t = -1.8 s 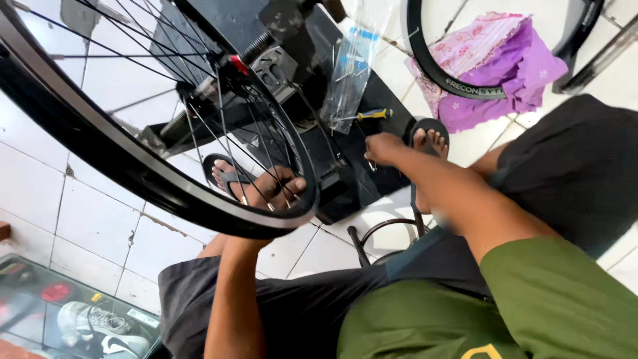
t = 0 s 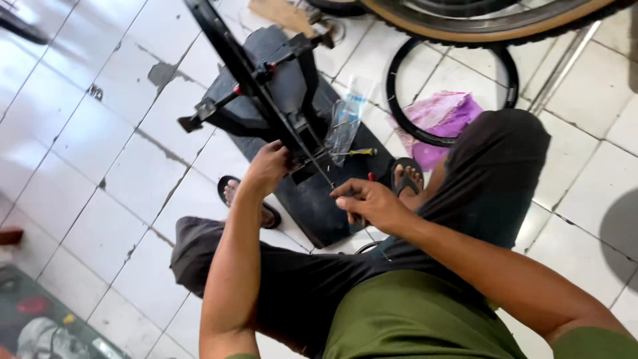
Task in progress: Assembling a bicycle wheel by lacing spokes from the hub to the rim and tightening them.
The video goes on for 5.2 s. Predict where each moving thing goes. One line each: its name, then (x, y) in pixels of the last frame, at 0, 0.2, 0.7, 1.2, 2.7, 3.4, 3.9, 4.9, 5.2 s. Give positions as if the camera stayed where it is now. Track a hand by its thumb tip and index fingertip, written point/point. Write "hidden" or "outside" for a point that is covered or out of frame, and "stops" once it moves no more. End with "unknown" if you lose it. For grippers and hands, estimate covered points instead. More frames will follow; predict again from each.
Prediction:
black spoked bicycle wheel: (254, 80) (255, 77) (251, 75) (243, 73) stops
silver wheel spoke: (334, 186) (346, 212) (373, 189) outside (250, 59) (225, 78) (195, 76) (235, 73) (238, 66)
left hand: (287, 150)/(287, 151) (293, 144)/(294, 143) (276, 114)/(274, 104) (257, 75)/(253, 68) (255, 83)/(257, 79) (257, 84)/(260, 82) stops
right hand: (336, 203)/(329, 197) (334, 205)/(334, 203) (362, 167)/(352, 154) (313, 55)/(314, 45) (236, 71)/(221, 59) (225, 82)/(221, 81) (208, 79)/(195, 78) (230, 82)/(225, 76) (225, 82)/(230, 75)

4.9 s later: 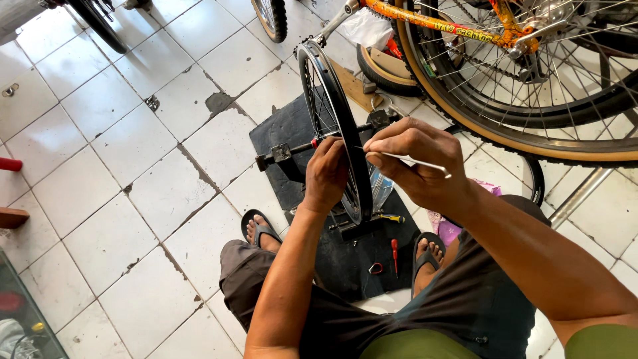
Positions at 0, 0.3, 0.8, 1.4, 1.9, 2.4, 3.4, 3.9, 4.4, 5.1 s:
black spoked bicycle wheel: (335, 135) (335, 135) (334, 136) (335, 135) (335, 136) (334, 135) (328, 132) (309, 141) (300, 137) (322, 128)
red loop spoke wrench: (375, 268) (375, 268) (375, 268) (375, 268) (375, 268) (375, 268) (375, 268) (375, 268) (382, 242) (394, 195)
silver wheel spoke: (404, 159) (409, 155) (400, 161) (386, 167) (382, 163) (395, 165) (380, 284) (372, 270) stops
left hand: (349, 149)/(352, 147) (349, 150)/(354, 148) (349, 149)/(354, 148) (347, 147)/(351, 147) (349, 148)/(351, 147) (349, 150)/(350, 152) (355, 196)/(354, 195) (350, 202)/(350, 201) (333, 182)/(340, 189) (334, 176)/(338, 179)
right hand: (369, 155)/(367, 149) (365, 154)/(370, 149) (369, 155)/(371, 149) (430, 178)/(397, 152) (412, 156)/(399, 162) (413, 183)/(422, 166) (398, 213)/(400, 214) (380, 269)/(381, 266) (362, 273)/(361, 273) (401, 212)/(393, 204)

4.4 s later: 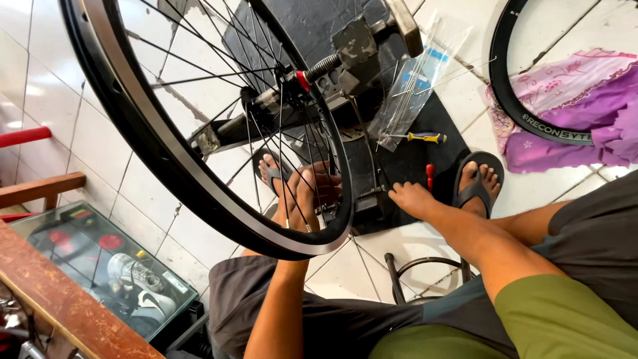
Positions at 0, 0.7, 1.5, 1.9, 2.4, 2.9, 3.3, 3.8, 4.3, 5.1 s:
black spoked bicycle wheel: (234, 100) (266, 71) (252, 83) (254, 85) (252, 83) (252, 80) (249, 81) (255, 83) stops
red loop spoke wrench: (413, 183) (420, 141) (358, 159) (346, 166) (337, 169) (334, 174) (334, 177) (333, 181) (332, 181) (329, 169)
left hand: (302, 166)/(323, 160) (307, 149)/(321, 142) (323, 158)/(319, 138) (277, 143)/(304, 134) (267, 130)/(297, 123) (298, 125)/(298, 119) (295, 126)/(297, 122) (289, 125)/(296, 121) stops
right hand: (397, 196)/(395, 196) (429, 168)/(419, 152) (359, 160)/(357, 154) (353, 157)/(339, 154) (346, 165)/(339, 153) (343, 173)/(335, 157) (342, 176)/(334, 161) (340, 169)/(334, 165) (320, 171)/(326, 173) (320, 166)/(325, 152)

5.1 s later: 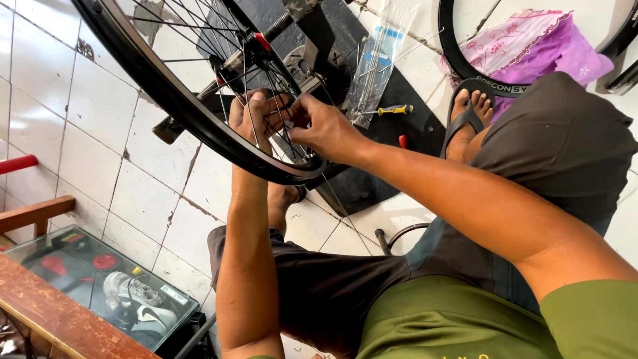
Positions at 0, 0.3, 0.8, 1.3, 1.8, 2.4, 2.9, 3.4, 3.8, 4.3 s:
red loop spoke wrench: (297, 135) (303, 147) (302, 140) (301, 144) (294, 134) (297, 133) (294, 136) (306, 141) stops
right hand: (288, 130)/(292, 119) (288, 135)/(296, 131) (302, 128)/(306, 138) (285, 135)/(297, 138) (287, 136)/(291, 129) (284, 134)/(290, 122) (296, 135)/(288, 135) (290, 122)/(303, 137) (289, 126)/(292, 129) (286, 128)/(302, 135)

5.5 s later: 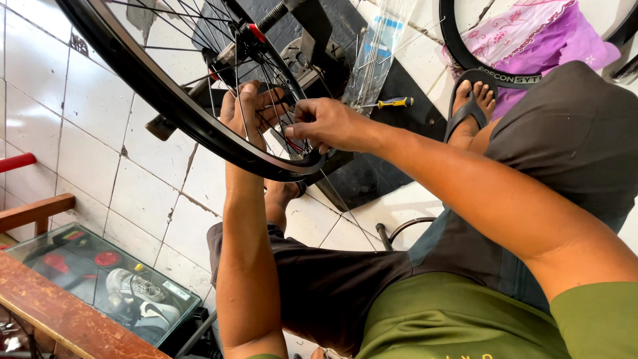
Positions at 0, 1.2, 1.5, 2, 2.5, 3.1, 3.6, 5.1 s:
red loop spoke wrench: (297, 144) (299, 142) (294, 135) (300, 137) (300, 126) (299, 133) (307, 135) (300, 144)
right hand: (287, 131)/(298, 134) (287, 131)/(296, 139) (280, 127)/(286, 129) (293, 131)/(296, 127) (300, 125)/(291, 123) (302, 128)/(288, 120) (306, 139)/(294, 125) (286, 133)/(297, 132)

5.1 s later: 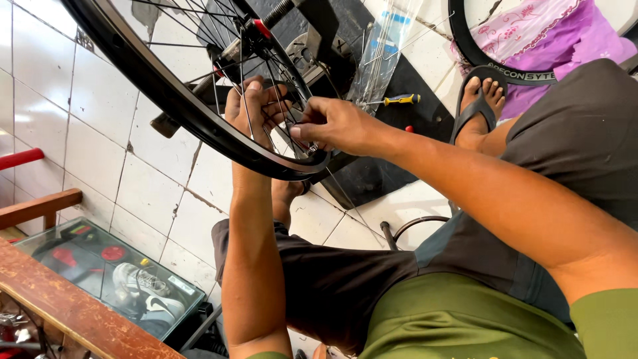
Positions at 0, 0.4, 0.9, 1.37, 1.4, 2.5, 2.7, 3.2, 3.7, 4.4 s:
red loop spoke wrench: (306, 143) (299, 132) (305, 138) (304, 134) (305, 134) (302, 135) (307, 136) (306, 135) (309, 130) hidden
right hand: (291, 132)/(303, 130) (290, 133)/(297, 120) (299, 122)/(304, 137) (300, 119)/(302, 127) (305, 114)/(305, 128) (292, 132)/(295, 127) (302, 118)/(307, 133) (300, 115)/(305, 132) (300, 106)/(302, 125) (326, 154)/(346, 169)

